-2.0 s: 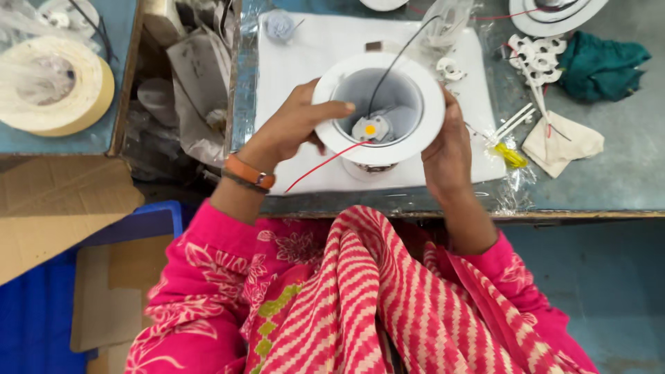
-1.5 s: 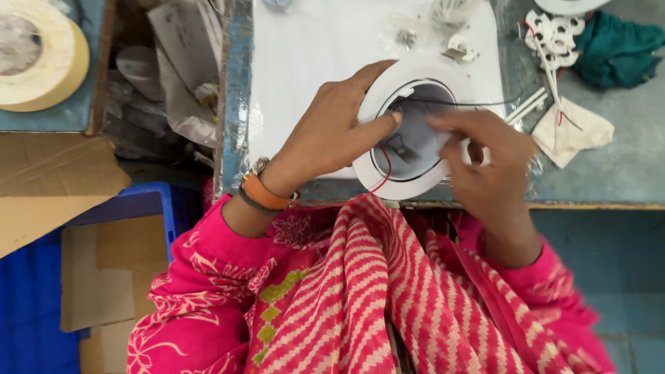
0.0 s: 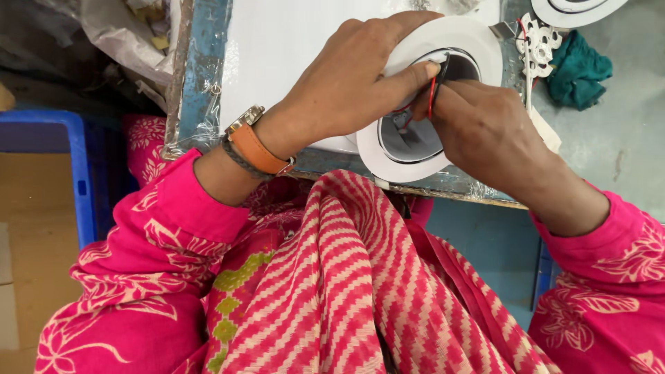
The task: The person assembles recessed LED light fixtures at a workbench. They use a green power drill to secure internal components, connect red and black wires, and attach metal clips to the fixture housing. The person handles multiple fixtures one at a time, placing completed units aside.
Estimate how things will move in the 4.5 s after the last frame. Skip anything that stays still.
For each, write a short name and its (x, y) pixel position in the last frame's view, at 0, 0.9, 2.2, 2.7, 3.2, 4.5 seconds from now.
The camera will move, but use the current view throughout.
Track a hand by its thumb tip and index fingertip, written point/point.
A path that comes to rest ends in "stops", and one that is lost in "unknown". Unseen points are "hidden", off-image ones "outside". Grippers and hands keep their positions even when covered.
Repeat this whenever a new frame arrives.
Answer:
white recessed LED fixture with red and black wires: (429, 102) (423, 118) (431, 114) (444, 112) (446, 111) (412, 79)
left hand: (430, 70)/(443, 17) (431, 89)/(437, 7) (420, 86)/(468, 49) (423, 91)/(460, 62) (427, 86)/(466, 53) (371, 36)/(397, 5)
right hand: (434, 112)/(428, 112) (418, 133)/(418, 129) (417, 126)/(427, 120) (426, 128)/(436, 122) (427, 139)/(436, 133) (427, 122)/(427, 97)

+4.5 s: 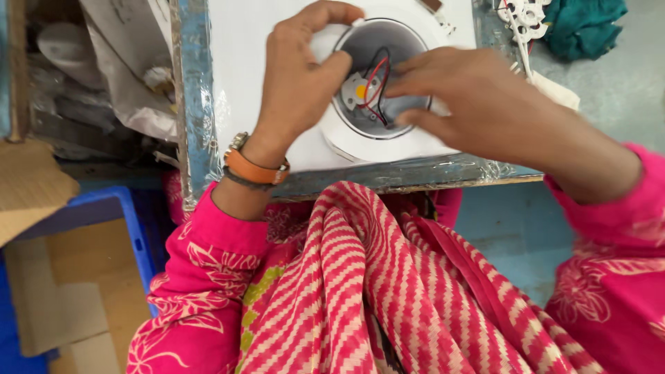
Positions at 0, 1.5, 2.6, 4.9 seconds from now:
left hand: (336, 54)/(352, 20) (333, 63)/(352, 34) (335, 37)/(344, 11) (410, 183)/(416, 179)
right hand: (405, 116)/(400, 93) (416, 209)/(424, 196) (353, 160)/(368, 135) (574, 96)/(578, 111)

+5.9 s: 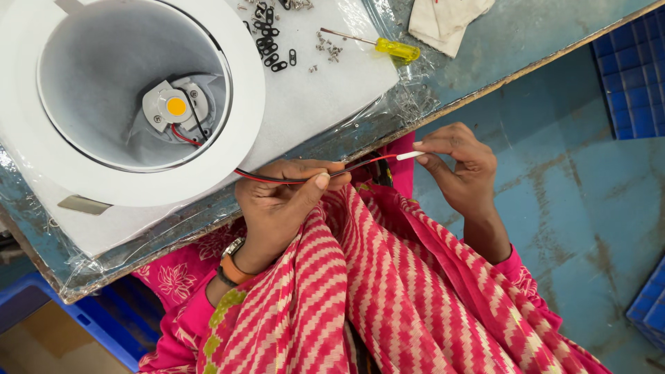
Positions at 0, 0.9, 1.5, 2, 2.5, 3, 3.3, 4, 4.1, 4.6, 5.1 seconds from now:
white recessed LED fixture with red and black wires: (133, 85) (133, 85) (133, 85) (153, 58) (148, 77) (150, 91) (150, 92) (151, 94) (151, 95) (155, 94) (161, 85)
thin white wire sleeve: (414, 155) (379, 157) (262, 155) (250, 132) (267, 140) (281, 147) (291, 160) (315, 192) (318, 196) hidden hidden
left hand: (321, 176)/(327, 169) (329, 169)/(334, 164) (208, 205)/(165, 195) (234, 147)/(189, 117) (242, 153)/(197, 132) (247, 170)/(208, 149) (248, 174)/(207, 151) (253, 185)/(205, 158) (251, 185)/(204, 160) (252, 183)/(210, 160) (262, 164)/(219, 145)
right hand: (415, 157)/(419, 145) (389, 155)/(390, 142) (282, 165)/(278, 146) (263, 136)/(261, 126) (257, 140)/(266, 133) (254, 143)/(268, 132) (266, 143)/(259, 133) (263, 141)/(258, 140) (257, 144)/(251, 154) (270, 151)/(271, 141) (276, 148)/(284, 135)

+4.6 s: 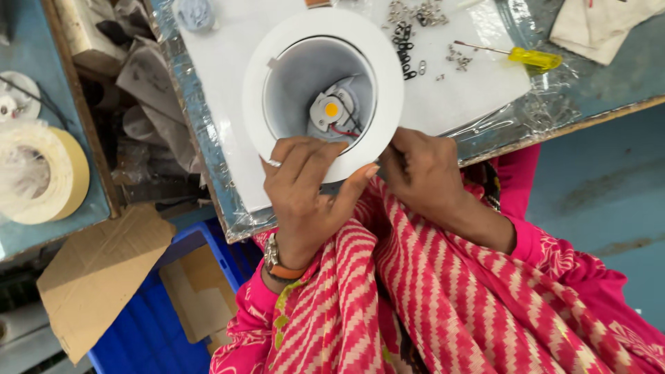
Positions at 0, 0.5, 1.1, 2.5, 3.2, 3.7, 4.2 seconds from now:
white recessed LED fixture with red and black wires: (322, 95) (327, 88) (328, 89) (384, 92) (381, 93) (376, 94) (347, 99)
left hand: (369, 168)/(343, 146) (380, 153)/(351, 135) (381, 159)/(351, 139) (448, 183)/(406, 154) (446, 180)/(405, 154) (440, 180)/(401, 152) (413, 165)/(375, 133)
right hand: (382, 147)/(385, 139) (388, 145)/(396, 135) (383, 139)/(378, 150) (455, 150)/(458, 145) (450, 147)/(460, 137) (451, 143)/(461, 134) (422, 148)/(434, 130)

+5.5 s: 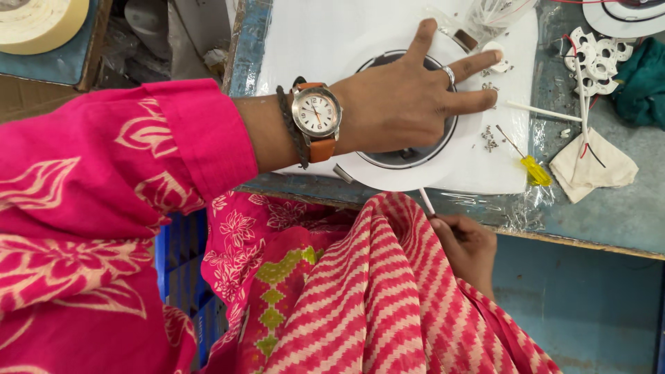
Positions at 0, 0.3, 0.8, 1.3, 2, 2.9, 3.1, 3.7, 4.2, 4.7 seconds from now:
white recessed LED fixture with red and black wires: (397, 112) (401, 117) (408, 113) (425, 118) (431, 104) (421, 130) (415, 132) (414, 141) (417, 136) (420, 137)
thin white wire sleeve: (426, 201) (432, 212) (424, 202) (432, 205) (405, 194) hidden hidden hidden hidden hidden
left hand: (416, 124)/(409, 124) (400, 120)/(390, 124) (409, 110)/(398, 114) (399, 103)/(392, 96) (364, 132)/(382, 133) (371, 187)/(390, 131) (361, 173)/(360, 161) (360, 179)/(346, 171) (363, 187)/(356, 162) (368, 183)/(364, 159)
right hand: (436, 222)/(432, 218) (453, 256)/(457, 264) (431, 237)/(426, 226) (431, 255)/(434, 238) (471, 133)/(508, 58) (445, 163)/(422, 135) (427, 163)/(401, 135) (413, 171)/(399, 149) (424, 163)/(410, 145) (428, 149)/(417, 122)

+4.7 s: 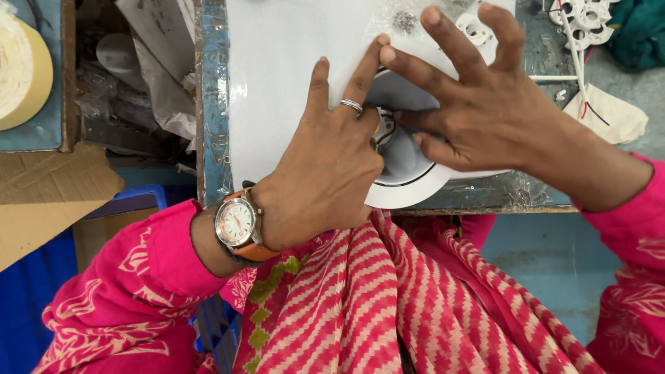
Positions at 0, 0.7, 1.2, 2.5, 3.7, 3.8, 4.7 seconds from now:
white recessed LED fixture with red and black wires: (399, 129) (402, 139) (398, 143) (379, 143) stops
small black oval clip: hidden hidden hidden (418, 121) (391, 64) (392, 66) (389, 42)
tiny metal screw: hidden hidden hidden hidden hidden (424, 38) (393, 39)
left hand: (357, 183)/(350, 158) (369, 193)/(352, 180) (365, 196)/(351, 186) (247, 23)/(257, 19) (387, 66)/(390, 60) (389, 68)/(392, 63) (385, 46)/(387, 41)
right hand: (414, 134)/(400, 107) (395, 191)/(402, 146) (395, 202)/(390, 160) (418, 131)/(422, 118) (429, 41)/(430, 38) (423, 42)/(426, 39) (396, 50)/(394, 34)

